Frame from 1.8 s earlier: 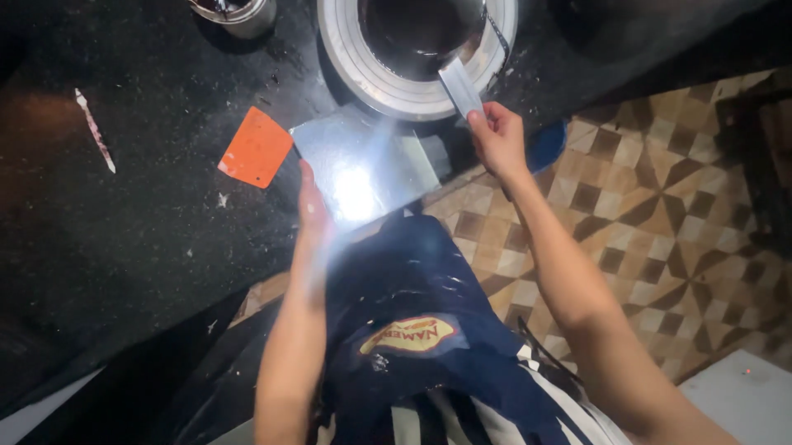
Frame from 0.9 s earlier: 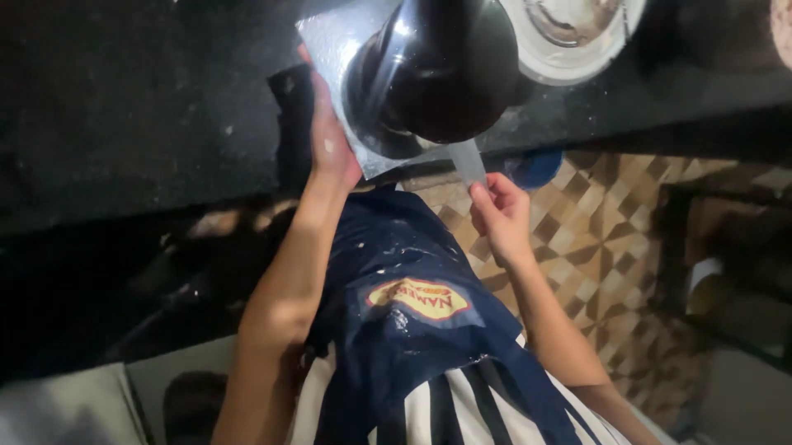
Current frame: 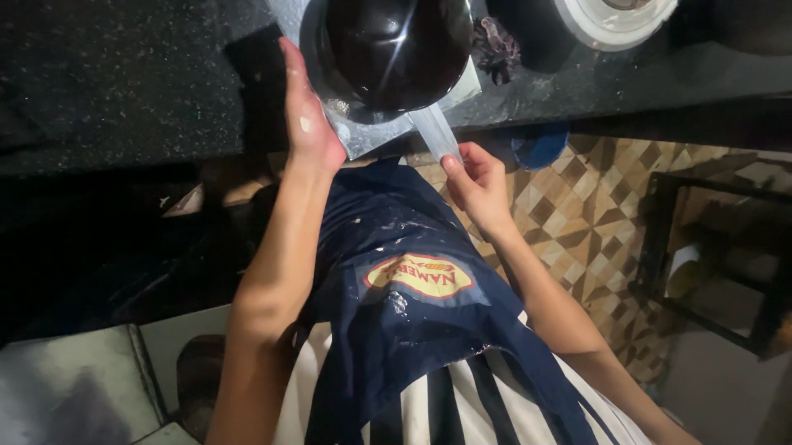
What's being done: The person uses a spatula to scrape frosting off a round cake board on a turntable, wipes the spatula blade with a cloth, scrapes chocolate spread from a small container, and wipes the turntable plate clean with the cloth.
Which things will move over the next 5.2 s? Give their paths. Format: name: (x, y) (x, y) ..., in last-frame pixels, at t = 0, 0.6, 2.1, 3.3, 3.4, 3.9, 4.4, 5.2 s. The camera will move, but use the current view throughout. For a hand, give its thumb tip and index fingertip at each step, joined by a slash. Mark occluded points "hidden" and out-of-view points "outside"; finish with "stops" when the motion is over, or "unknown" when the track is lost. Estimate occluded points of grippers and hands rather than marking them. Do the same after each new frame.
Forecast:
long metal icing spatula: (437, 136) (439, 100) (703, 139) (726, 101) (719, 112) (655, 143) (677, 133) (729, 202)
square silver cake board: (371, 87) (363, 56) outside hidden hidden hidden outside outside
small chocolate glazed cake: (394, 49) (332, 17) outside hidden hidden hidden outside hidden
round metal cake turntable: (619, 10) (619, 10) (619, 10) (696, 35) (694, 40) (700, 46) (706, 57) (781, 16)
left hand: (282, 46)/(334, 21) (263, 35)/(299, 11) outside outside outside (566, 150)/(572, 137) (588, 74)/(580, 60) (594, 57)/(579, 24)
right hand: (446, 159)/(442, 159) (466, 149)/(453, 100) (685, 173)/(693, 166) (709, 137)/(739, 114) (703, 144)/(731, 121) (640, 174)/(666, 152) (679, 168)/(665, 139) (699, 236)/(724, 215)

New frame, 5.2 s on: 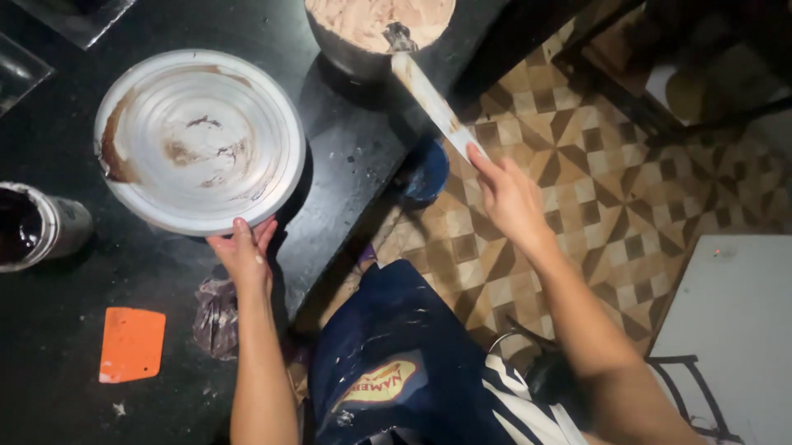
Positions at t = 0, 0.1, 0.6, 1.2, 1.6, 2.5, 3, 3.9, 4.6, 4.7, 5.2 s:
long metal icing spatula: (458, 136) (437, 164) (369, 148) (332, 212) (443, 24) (308, 323) (434, 129) hidden (400, 172) stops
round metal cake turntable: (200, 142) (198, 142) (257, 157) (231, 170) (231, 170) (231, 170) (231, 170) (266, 244) (242, 218) (231, 206) (245, 201)
stained purple-grey cloth: (218, 316) (218, 316) (218, 316) (218, 316) (229, 281) (162, 340) (288, 272) (34, 423) (59, 355) (36, 294) (93, 270)
left hand: (239, 217)/(218, 212) (239, 218)/(226, 215) (216, 188)/(223, 181) (278, 217)/(272, 197) (268, 240)/(240, 232) (228, 272)/(206, 284) (256, 256)/(254, 254) (253, 266)/(268, 258) (224, 236)/(242, 222) (223, 232)/(240, 221) (219, 229)/(241, 228)
right hand: (482, 179)/(470, 148) (475, 203)/(462, 173) (395, 173)/(382, 140) (347, 219)/(335, 186) (453, 82)/(450, 42) (320, 333)/(318, 325) (455, 156)/(450, 140) (216, 260)/(200, 252) (225, 234)/(202, 221) (199, 177)/(182, 161) (233, 211)/(210, 184)

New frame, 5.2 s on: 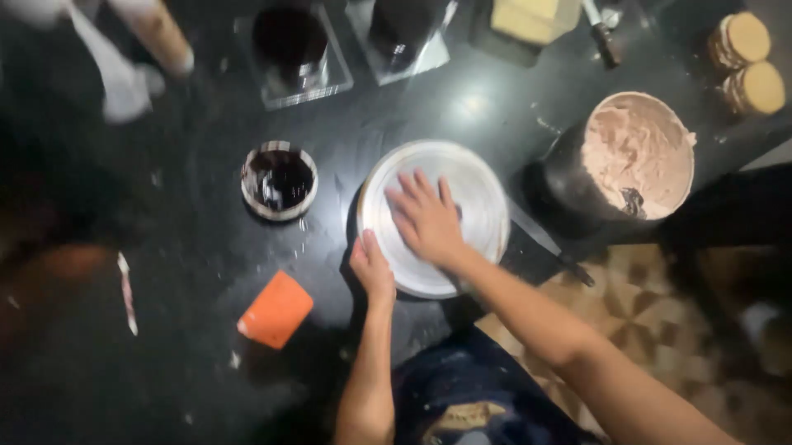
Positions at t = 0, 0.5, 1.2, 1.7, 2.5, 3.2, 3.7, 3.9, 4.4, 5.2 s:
round metal cake turntable: (433, 219) (439, 233) (443, 232) (426, 217) (433, 223) (433, 223) (433, 223) (433, 223) (378, 242) (373, 238)
stained purple-grey cloth: (445, 216) (446, 241) (452, 178) (463, 283) (355, 387) (418, 301) (401, 178) (427, 202) (387, 259) (372, 227)
left hand: (371, 229)/(382, 239) (351, 234)/(359, 230) (350, 233)/(357, 231) (339, 245)/(351, 246) (274, 368)/(291, 351) (359, 271)/(368, 259) (387, 182)/(374, 161) (415, 211)/(402, 185) (301, 253)/(305, 241) (297, 248)/(306, 240)
right hand: (404, 221)/(400, 190) (400, 251)/(390, 226) (407, 186)/(408, 163) (435, 293)/(463, 258) (408, 336)/(404, 334) (442, 334)/(442, 323) (524, 237)/(538, 208) (519, 225)/(536, 200) (358, 281)/(348, 258) (366, 191)/(362, 167)

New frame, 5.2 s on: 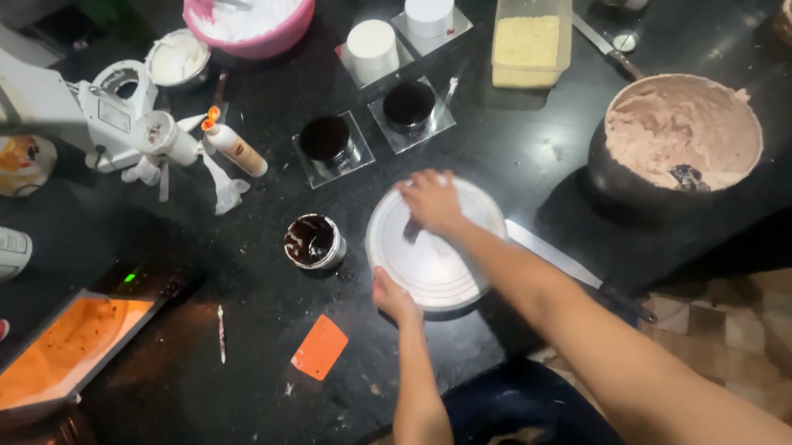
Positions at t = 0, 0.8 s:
round metal cake turntable: (437, 242) (412, 191)
stained purple-grey cloth: (416, 225) (421, 280)
left hand: (376, 265)/(384, 259) (425, 279)/(429, 282)
right hand: (408, 202)/(400, 185) (463, 294)/(439, 292)

